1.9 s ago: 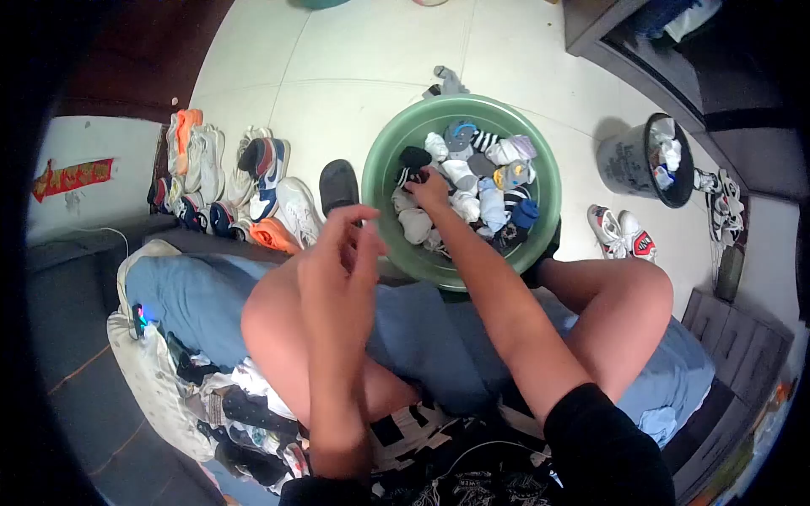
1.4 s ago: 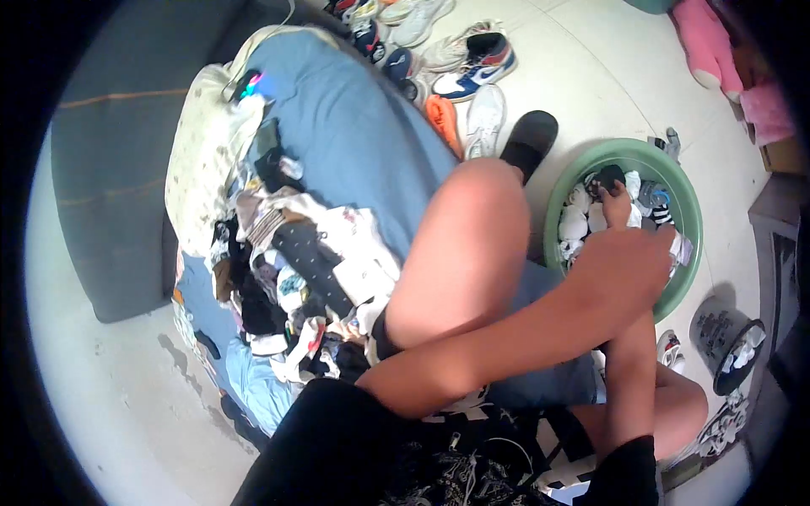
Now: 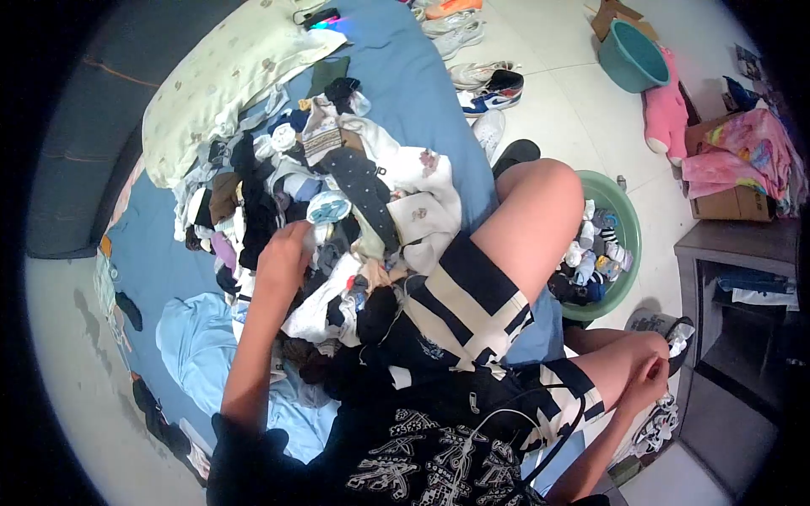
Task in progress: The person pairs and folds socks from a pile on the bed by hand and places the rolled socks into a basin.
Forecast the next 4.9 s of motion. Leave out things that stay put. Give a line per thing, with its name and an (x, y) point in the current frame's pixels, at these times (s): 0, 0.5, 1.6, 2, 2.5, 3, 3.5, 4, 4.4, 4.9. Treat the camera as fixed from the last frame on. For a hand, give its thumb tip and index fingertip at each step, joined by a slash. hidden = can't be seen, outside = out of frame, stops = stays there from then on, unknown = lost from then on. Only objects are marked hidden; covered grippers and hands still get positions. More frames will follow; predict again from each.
white and yellow sock pair: (310, 239) (324, 231) (677, 280) (677, 288) (672, 279) (657, 265) (666, 275) (668, 275) (668, 287) (672, 268)
left hand: (306, 247)/(308, 223) (306, 254)/(299, 222) (661, 266)/(656, 244) (664, 276)/(663, 259) (659, 243)/(660, 254) (640, 224)/(648, 236) (669, 234)/(672, 251) (670, 254)/(670, 259) (658, 267)/(656, 263) (653, 226)/(652, 226)
right hand: (655, 356)/(654, 360) (652, 362)/(656, 362) (666, 291)/(683, 282) (668, 292)/(674, 285) (675, 286)/(667, 276) (662, 274)/(651, 275) (664, 281)/(658, 276) (655, 278)/(647, 274) (668, 293)/(663, 292) (685, 309)/(677, 300)

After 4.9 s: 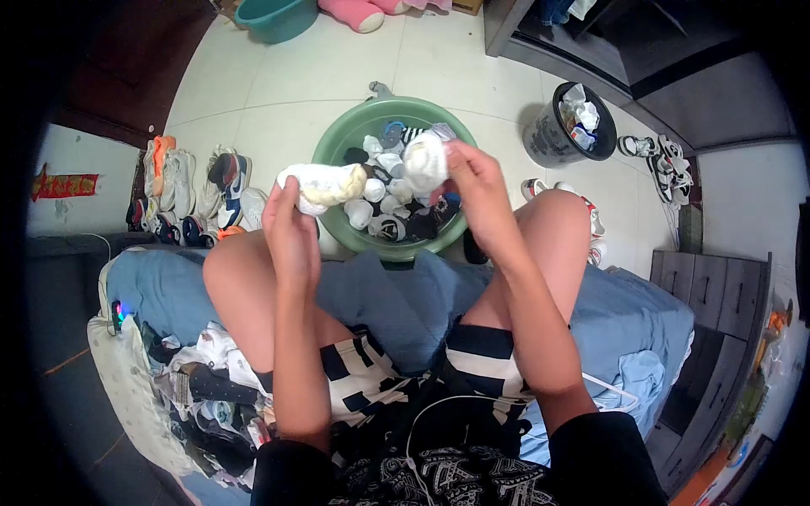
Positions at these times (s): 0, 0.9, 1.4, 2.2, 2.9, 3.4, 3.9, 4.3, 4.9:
white and yellow sock pair: (332, 183) (378, 198) (357, 202) (344, 219) (355, 219) (341, 225) (370, 212) (344, 202) (404, 133)
left hand: (287, 181)/(299, 171) (364, 202)/(381, 178) (334, 188)/(355, 182) (312, 184)/(339, 178) (336, 184)/(348, 177) (328, 184)/(337, 172) (379, 203)/(380, 178) (342, 185)/(340, 171) (281, 186)/(296, 179)
right hand: (444, 152)/(423, 159) (387, 190)/(386, 182) (364, 203)/(367, 199) (377, 195)/(371, 187) (367, 208)/(358, 205) (365, 206)/(360, 189) (395, 179)/(393, 160) (361, 213)/(366, 212) (408, 138)/(418, 139)

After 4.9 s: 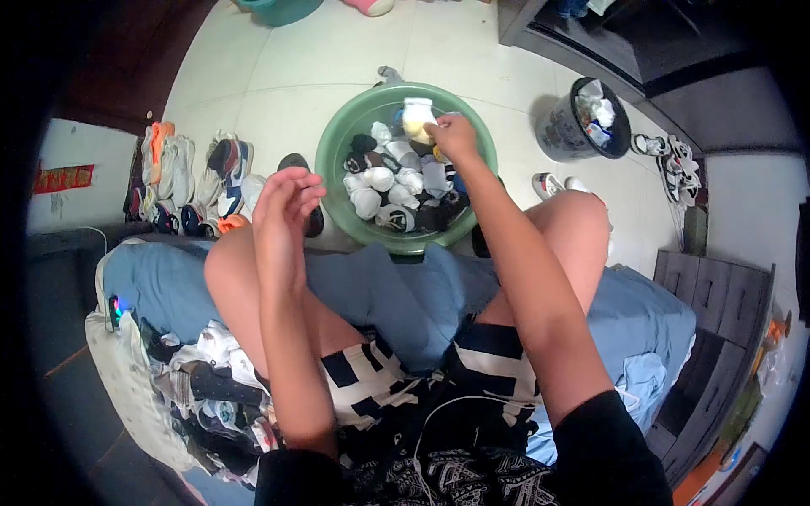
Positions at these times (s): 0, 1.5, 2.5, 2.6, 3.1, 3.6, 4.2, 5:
white and yellow sock pair: (419, 121) (379, 132) stops
white sock pair with blue floral pattern: (218, 412) (218, 412) (202, 428) (192, 426) (350, 186) (412, 149) (375, 159) (370, 171)
left hand: (289, 180)/(305, 172) (217, 367)/(223, 357) (200, 434)/(194, 429) (191, 438)/(182, 430) (330, 230)/(313, 197) (361, 130)/(389, 117) (308, 142)/(332, 130) (345, 142)/(357, 140)
right hand: (424, 127)/(433, 129) (388, 111)/(390, 108) (408, 160)/(413, 157) (361, 196)/(363, 196) (369, 201)/(369, 148) (451, 122)/(422, 118) (421, 138)/(415, 126) (392, 167)/(404, 164)

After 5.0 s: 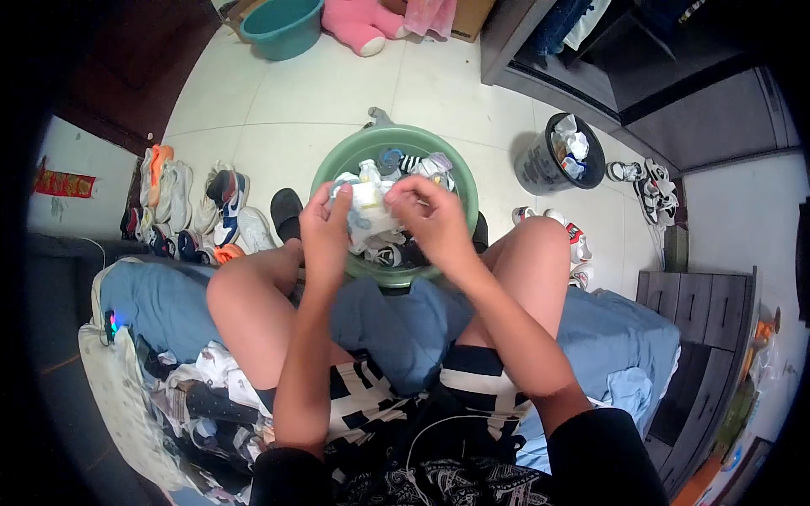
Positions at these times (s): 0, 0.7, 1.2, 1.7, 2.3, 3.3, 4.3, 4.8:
white sock pair with blue floral pattern: (366, 209) (371, 194) (351, 194) (381, 203) (339, 193) (353, 197) (382, 214) (351, 236)
left hand: (345, 184)/(355, 182) (363, 199)/(354, 179) (291, 198)/(288, 180) (355, 197)/(349, 182) (313, 187)/(306, 186) (313, 197)/(330, 186) (348, 182)/(357, 190) (339, 193)/(346, 196)
right hand: (385, 206)/(395, 204) (386, 200)/(386, 195) (426, 176)/(422, 177) (409, 183)/(402, 181) (411, 187)/(407, 177) (378, 219)/(378, 207) (402, 206)/(392, 189) (364, 226)/(355, 208)

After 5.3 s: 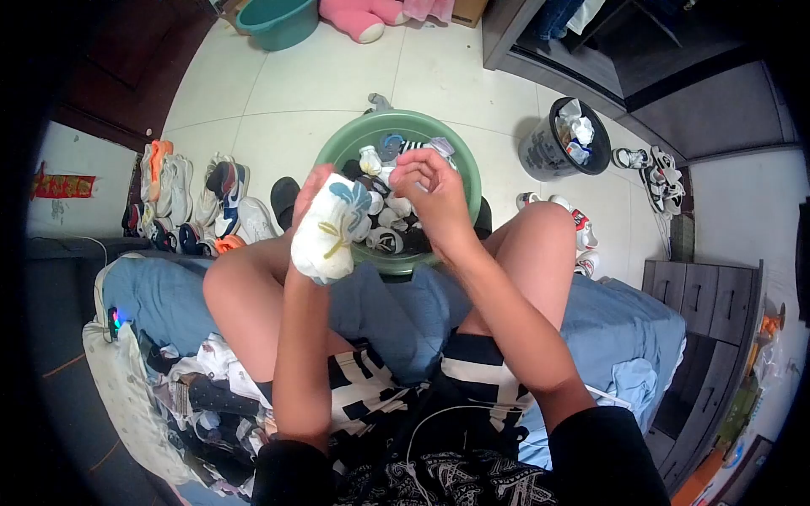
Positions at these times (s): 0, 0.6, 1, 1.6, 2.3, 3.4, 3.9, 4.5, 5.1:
white sock pair with blue floral pattern: (329, 229) (411, 134) (388, 139) (383, 152) (388, 157) stops
blue and gray sock pair: hidden hidden hidden hidden (154, 406) (196, 429) (159, 427) (381, 187) (374, 189)
left hand: (322, 167)/(332, 182) (287, 177)/(279, 170) (283, 184)/(295, 192) (314, 276)/(330, 295) (287, 503)/(309, 490) (214, 422)/(194, 422) (143, 451)/(139, 426) (351, 163)/(373, 163) (369, 185)/(358, 167)
right hand: (396, 173)/(396, 163) (397, 161)/(424, 127) (380, 155)/(401, 139) (385, 166)/(390, 146) (403, 144)/(401, 117) (528, 177)/(529, 177) (499, 166)/(498, 150) (402, 206)/(395, 193) (391, 199)/(395, 198)

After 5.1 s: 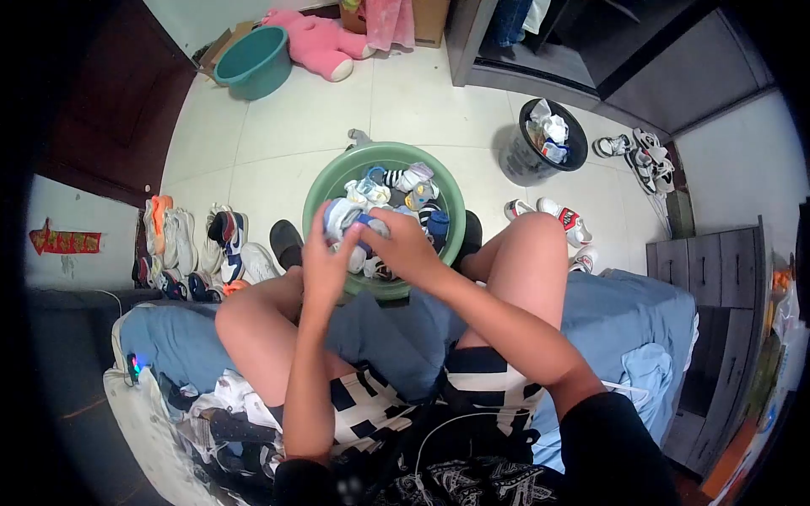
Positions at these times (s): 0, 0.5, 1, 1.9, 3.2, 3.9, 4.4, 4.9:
blue and gray sock pair: (349, 223) (320, 229) (321, 248) (345, 211) (331, 212) (356, 217) (362, 207) (348, 225)
left hand: (342, 220)/(332, 205) (288, 222)/(304, 214) (274, 224)/(293, 224) (265, 221)/(287, 221) (296, 229)/(306, 204) (332, 222)/(341, 205) (366, 229)/(356, 204) (314, 225)/(329, 216)
right hand: (360, 230)/(366, 228) (370, 243)/(340, 226) (364, 237)/(353, 224) (409, 183)/(393, 180) (399, 195)/(388, 191) (362, 232)/(347, 222) (368, 228)/(360, 221) (374, 221)/(363, 217)

